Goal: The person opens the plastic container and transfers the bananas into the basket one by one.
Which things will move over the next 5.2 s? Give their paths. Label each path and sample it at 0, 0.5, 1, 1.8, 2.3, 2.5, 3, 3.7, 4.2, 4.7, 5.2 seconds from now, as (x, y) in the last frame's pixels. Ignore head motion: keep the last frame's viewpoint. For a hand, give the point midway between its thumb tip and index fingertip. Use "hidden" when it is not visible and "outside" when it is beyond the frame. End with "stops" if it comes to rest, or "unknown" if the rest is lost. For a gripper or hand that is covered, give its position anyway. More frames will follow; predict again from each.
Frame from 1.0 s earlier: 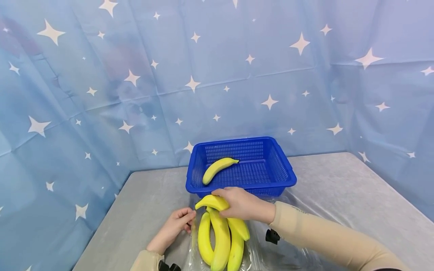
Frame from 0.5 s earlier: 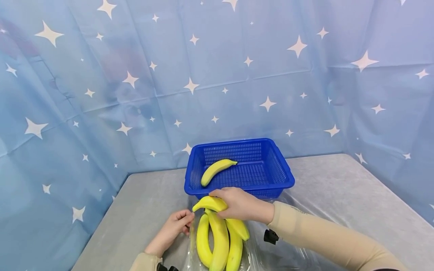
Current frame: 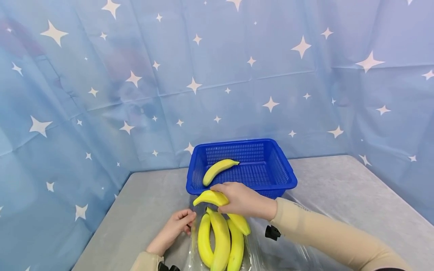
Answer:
yellow banana: (229, 208) (230, 202) (229, 198) (234, 180) (236, 168) (237, 163) (242, 156) (249, 152) (253, 151) (256, 152) (257, 154)
right hand: (220, 200) (220, 196) (220, 191) (225, 174) (228, 162) (230, 158) (236, 151) (245, 146) (250, 146) (254, 147) (256, 149)

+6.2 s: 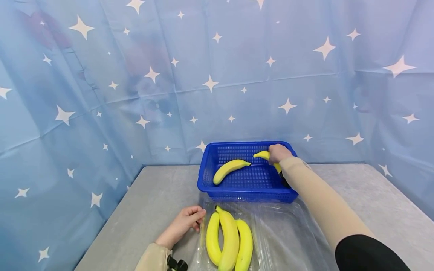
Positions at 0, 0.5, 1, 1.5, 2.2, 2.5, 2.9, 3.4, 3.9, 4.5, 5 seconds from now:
yellow banana: (274, 161) (274, 162) (273, 164) (272, 166) (273, 168) (273, 170) (274, 170) stops
right hand: (276, 159) (276, 161) (275, 163) (275, 165) (275, 168) (275, 169) (273, 164) (266, 153) (257, 156) (245, 180) (235, 215)

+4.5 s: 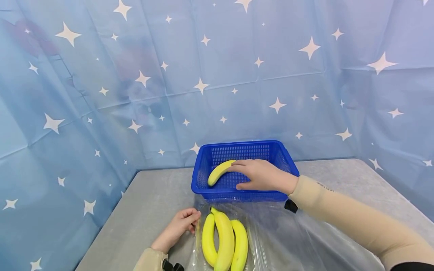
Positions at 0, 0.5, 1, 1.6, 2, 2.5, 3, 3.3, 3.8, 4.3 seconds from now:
right hand: (237, 180) (228, 215) (229, 238) (228, 240) stops

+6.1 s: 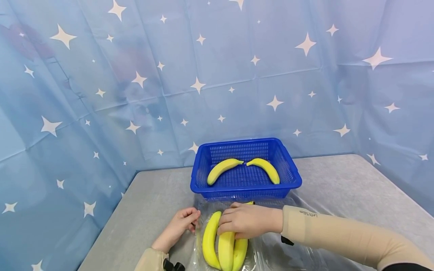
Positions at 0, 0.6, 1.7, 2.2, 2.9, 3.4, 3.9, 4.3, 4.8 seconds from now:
yellow banana: (228, 229) (226, 227) (222, 221) (220, 217) (219, 212) (218, 207) (220, 199) (219, 193) (220, 182)
right hand: (230, 237) (230, 235) (225, 229) (224, 226) (222, 220) (221, 214) (222, 207) (223, 200) (223, 190)

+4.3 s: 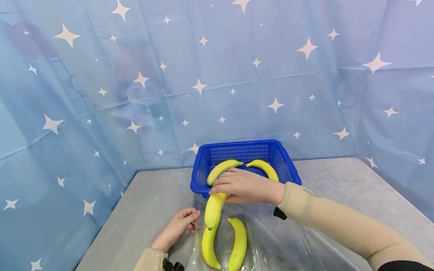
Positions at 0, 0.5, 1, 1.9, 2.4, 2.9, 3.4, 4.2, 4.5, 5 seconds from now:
yellow banana: (220, 193) (221, 182) (222, 174) (225, 165) (227, 164) (227, 162) (227, 160) (226, 161) (226, 163) (226, 166)
right hand: (223, 200) (224, 190) (224, 182) (227, 173) (228, 171) (227, 169) (227, 166) (227, 166) (227, 167) (226, 171)

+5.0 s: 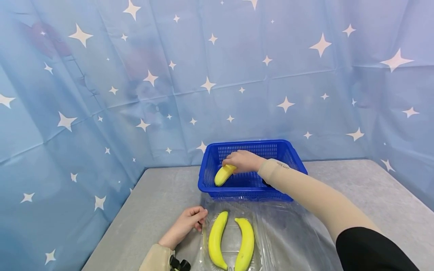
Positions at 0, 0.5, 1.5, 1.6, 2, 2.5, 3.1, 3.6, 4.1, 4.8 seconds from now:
yellow banana: (234, 166) (234, 167) (231, 172) (231, 172) (231, 172) (231, 172) (231, 171) (230, 172) (232, 175) (234, 174)
right hand: (233, 171) (233, 172) (232, 179) (232, 179) (232, 180) (232, 178) (232, 175) (231, 176) (231, 179) (234, 166)

